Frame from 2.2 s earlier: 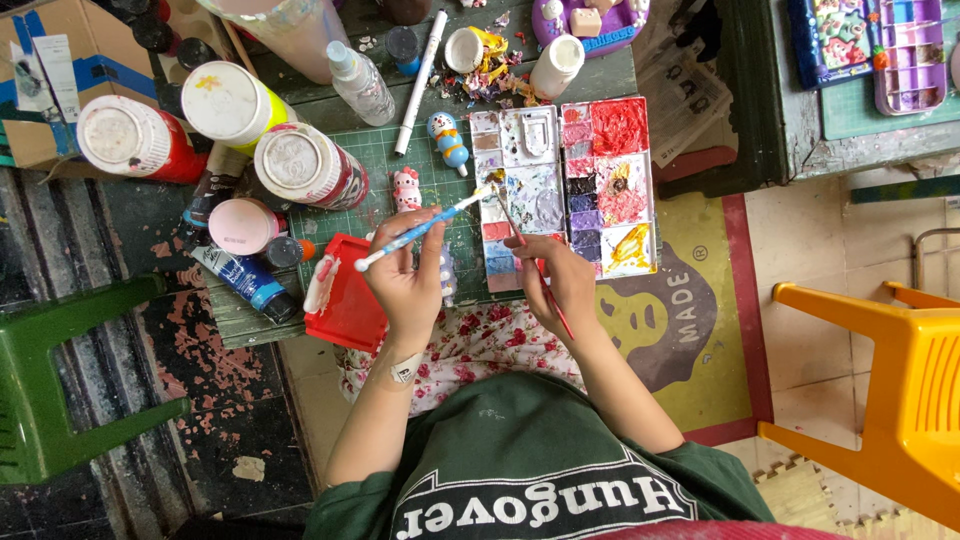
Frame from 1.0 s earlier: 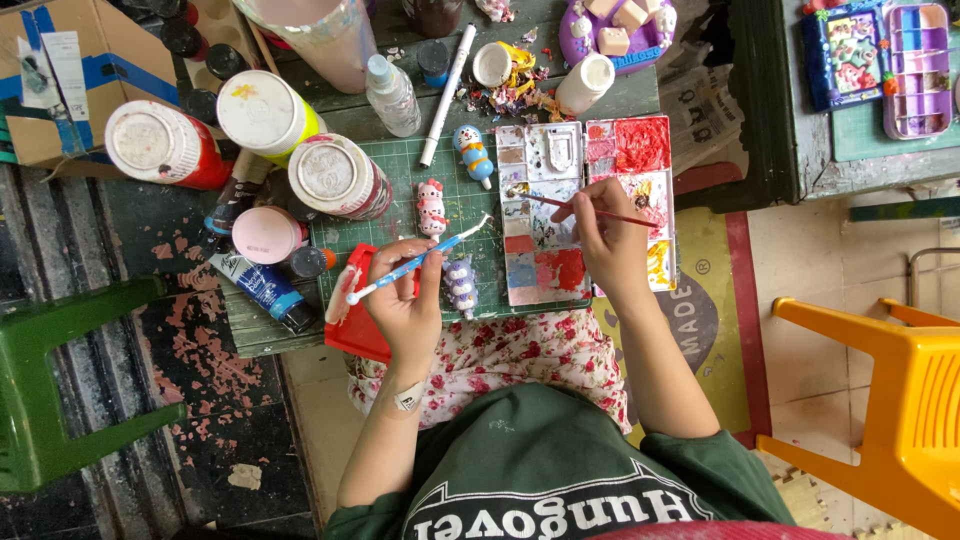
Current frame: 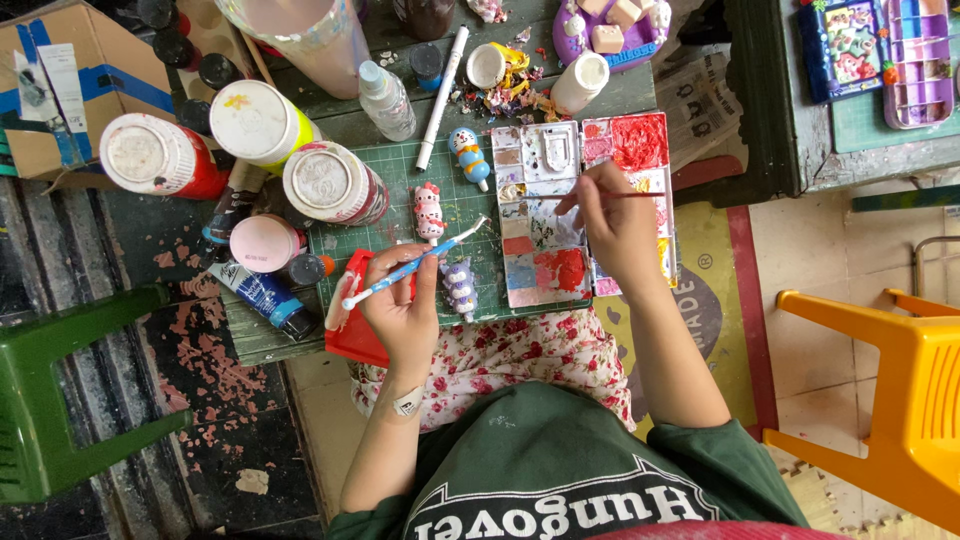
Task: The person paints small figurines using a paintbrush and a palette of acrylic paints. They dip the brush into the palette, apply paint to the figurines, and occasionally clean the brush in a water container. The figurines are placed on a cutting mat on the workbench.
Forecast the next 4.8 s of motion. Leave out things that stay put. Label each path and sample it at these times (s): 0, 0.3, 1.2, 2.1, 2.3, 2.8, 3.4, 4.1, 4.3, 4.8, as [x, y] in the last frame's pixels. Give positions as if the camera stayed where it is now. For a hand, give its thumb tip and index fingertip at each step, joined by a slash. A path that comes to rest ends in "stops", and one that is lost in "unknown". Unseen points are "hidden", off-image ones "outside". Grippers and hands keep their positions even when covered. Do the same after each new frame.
right hand: [579, 180]/[576, 192] [574, 180]/[570, 190] [587, 175]/[578, 186] [574, 176]/[565, 189] [570, 175]/[562, 186] [579, 172]/[571, 185] [577, 177]/[571, 188] [564, 172]/[558, 185] [569, 174]/[560, 186] [577, 179]/[568, 190]

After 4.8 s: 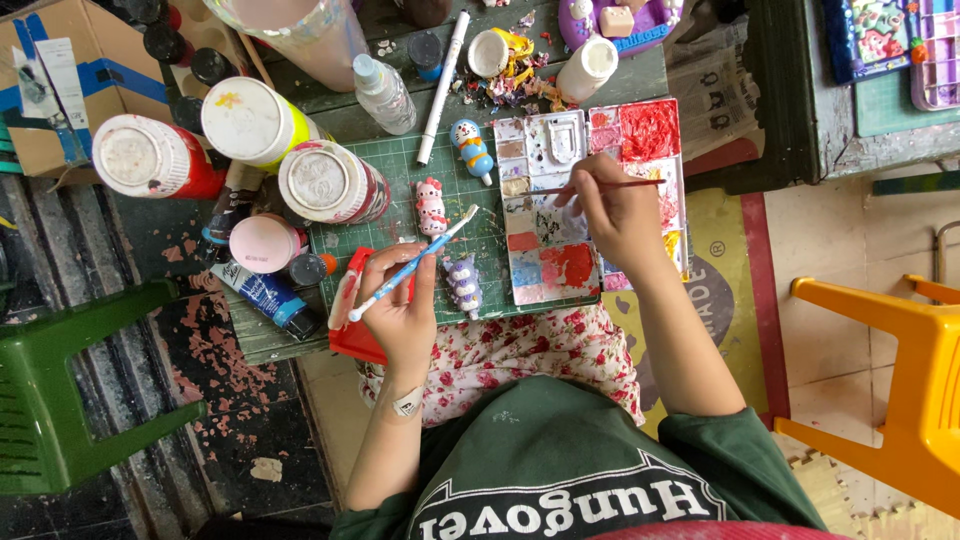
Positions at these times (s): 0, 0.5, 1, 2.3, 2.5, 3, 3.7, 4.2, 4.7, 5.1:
red-handled paintbrush: [591, 187] [601, 177] [594, 178] [591, 188] [592, 178] [583, 174] [576, 171] [580, 184] [599, 193] [610, 197]
blue and white sculpting tool: [414, 266] [417, 265] [422, 263] [434, 254] [434, 254] [434, 253] [430, 254] [431, 253] [434, 253] [448, 237]
left hand: [429, 260]/[413, 253] [432, 260]/[416, 253] [436, 260]/[420, 251] [444, 254]/[434, 240] [444, 254]/[434, 240] [443, 254]/[433, 239] [441, 255]/[430, 240] [440, 253]/[432, 239] [441, 253]/[433, 241] [454, 240]/[449, 225]
right hand: [584, 169]/[575, 181] [587, 162]/[578, 177] [580, 168]/[570, 182] [582, 169]/[573, 179] [576, 164]/[567, 179] [568, 157]/[562, 169] [557, 160]/[555, 171] [574, 166]/[566, 176] [589, 181]/[586, 187] [598, 189]/[598, 189]

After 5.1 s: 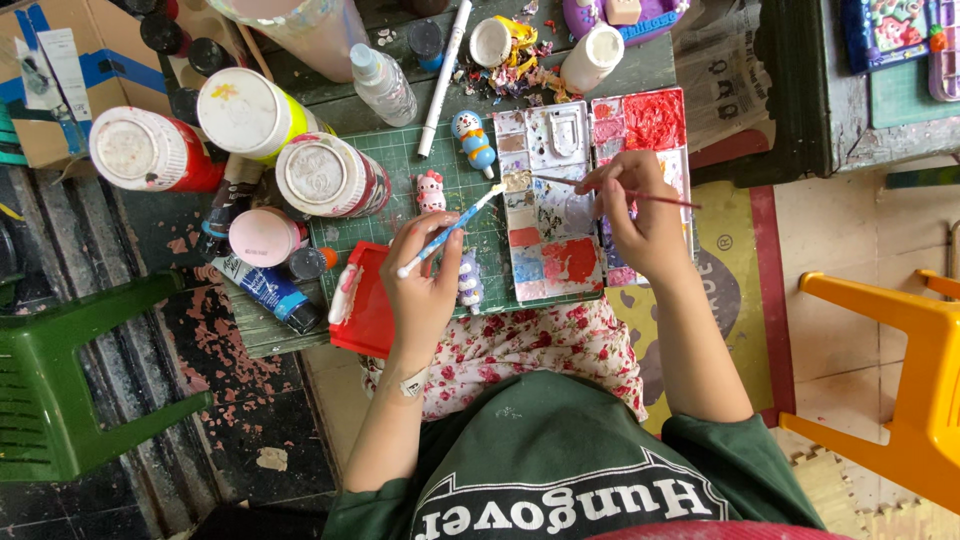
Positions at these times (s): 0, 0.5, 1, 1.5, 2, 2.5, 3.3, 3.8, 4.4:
red-handled paintbrush: [615, 191] [588, 234] [569, 243] [567, 247] [571, 250] [573, 248] [696, 228] [677, 245] [663, 254]
blue and white sculpting tool: [450, 231] [460, 224] [458, 225] [456, 227] [454, 227] [454, 226] [540, 183] [531, 165] [525, 160]
left hand: [456, 234]/[451, 218] [468, 223]/[462, 210] [470, 223]/[464, 209] [469, 225]/[463, 211] [466, 226]/[460, 212] [462, 226]/[458, 212] [529, 219]/[548, 192] [530, 197]/[536, 179] [520, 197]/[527, 181]
right hand: [603, 182]/[602, 182] [580, 227]/[580, 219] [565, 242]/[566, 233] [564, 248]/[562, 238] [564, 248]/[561, 240] [569, 245]/[567, 238] [699, 230]/[700, 222] [678, 242]/[680, 236] [661, 250]/[661, 245]

